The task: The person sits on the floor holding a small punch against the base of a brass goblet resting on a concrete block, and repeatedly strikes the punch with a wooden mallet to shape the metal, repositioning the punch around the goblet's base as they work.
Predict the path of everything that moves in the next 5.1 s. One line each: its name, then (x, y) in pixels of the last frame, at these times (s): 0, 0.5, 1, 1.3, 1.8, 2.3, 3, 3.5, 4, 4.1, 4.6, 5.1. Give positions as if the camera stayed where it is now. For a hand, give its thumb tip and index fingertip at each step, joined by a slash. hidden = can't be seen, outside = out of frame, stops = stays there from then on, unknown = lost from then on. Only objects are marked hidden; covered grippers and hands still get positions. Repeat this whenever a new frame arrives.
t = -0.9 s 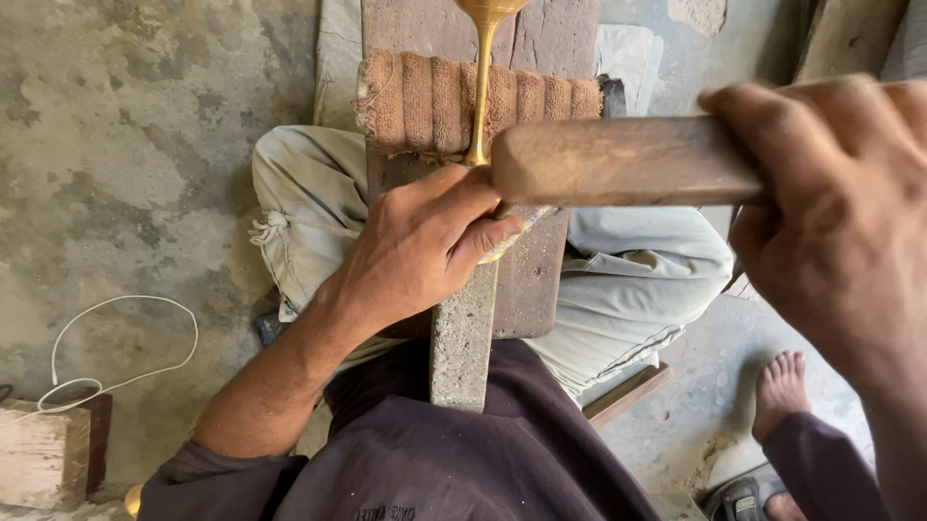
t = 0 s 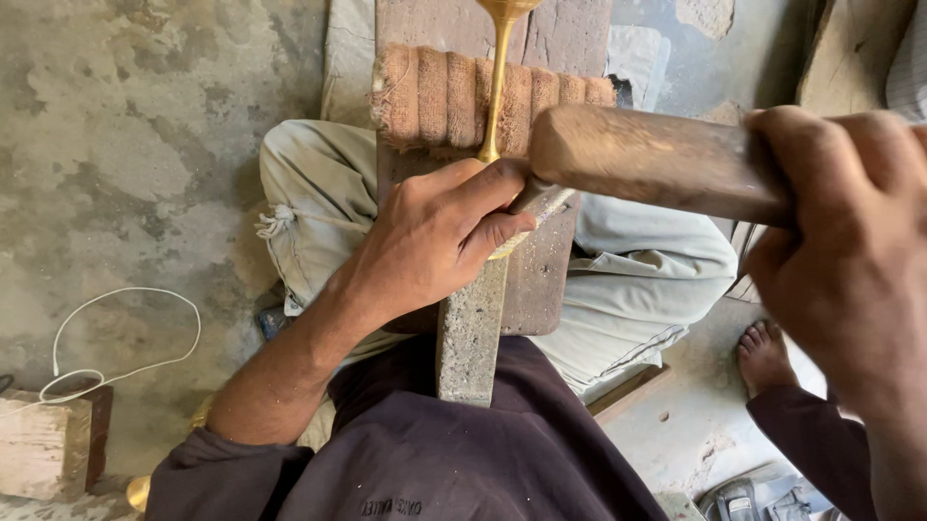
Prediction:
wooden mallet: (688, 164) (689, 132) (802, 108) (829, 90) (657, 181) (537, 192) (455, 240) (585, 121) (590, 103) (582, 159) (560, 165) (535, 132)
small metal punch: (524, 198) (492, 207) (508, 198) (507, 199) (493, 208) hidden hidden (450, 208) (455, 212) (452, 214) (437, 224) (423, 234)
left hand: (527, 221)/(520, 183) (501, 242)/(489, 208) (508, 236)/(498, 204) (507, 235)/(498, 206) (491, 228)/(488, 197) (453, 244)/(441, 230) (470, 262)/(454, 234) (473, 239)/(461, 207) (469, 242)/(459, 210) (466, 238)/(458, 215) (469, 242)/(461, 213) (435, 262)/(424, 223)
right hand: (797, 203)/(797, 117) (807, 162)/(802, 77) (749, 169)/(752, 118) (748, 173)/(766, 119) (768, 203)/(749, 128) (673, 180)/(638, 76) (566, 169)/(507, 108) (686, 155)/(668, 43) (701, 142)/(662, 84) (703, 152)/(671, 94) (687, 164)/(667, 120) (468, 200)/(524, 156)

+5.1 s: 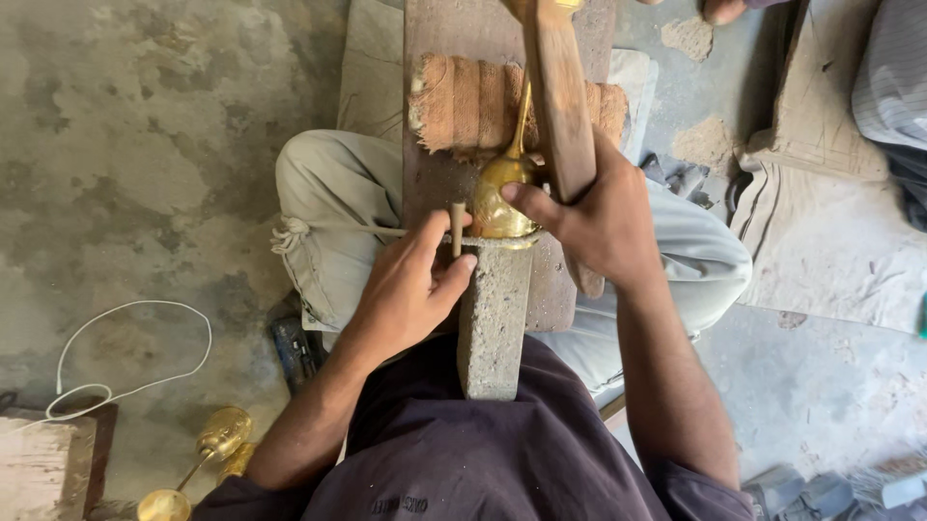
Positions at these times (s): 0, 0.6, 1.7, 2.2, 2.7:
wooden mallet: (565, 130) (603, 173) (599, 198) (680, 197) (811, 128)
small metal punch: (458, 229) (470, 197) (503, 229) (511, 159) (565, 137)
off-white rope: (497, 243) (520, 223) (535, 236) stops
left hand: (470, 255)/(458, 219) (478, 237)/(466, 220) (504, 253)/(498, 225) (537, 191)/(523, 149) (573, 177)/(565, 120)
right hand: (504, 193)/(553, 155) (561, 211)/(591, 187) (568, 249)/(574, 215) (628, 221)/(642, 208) (737, 171)/(790, 118)

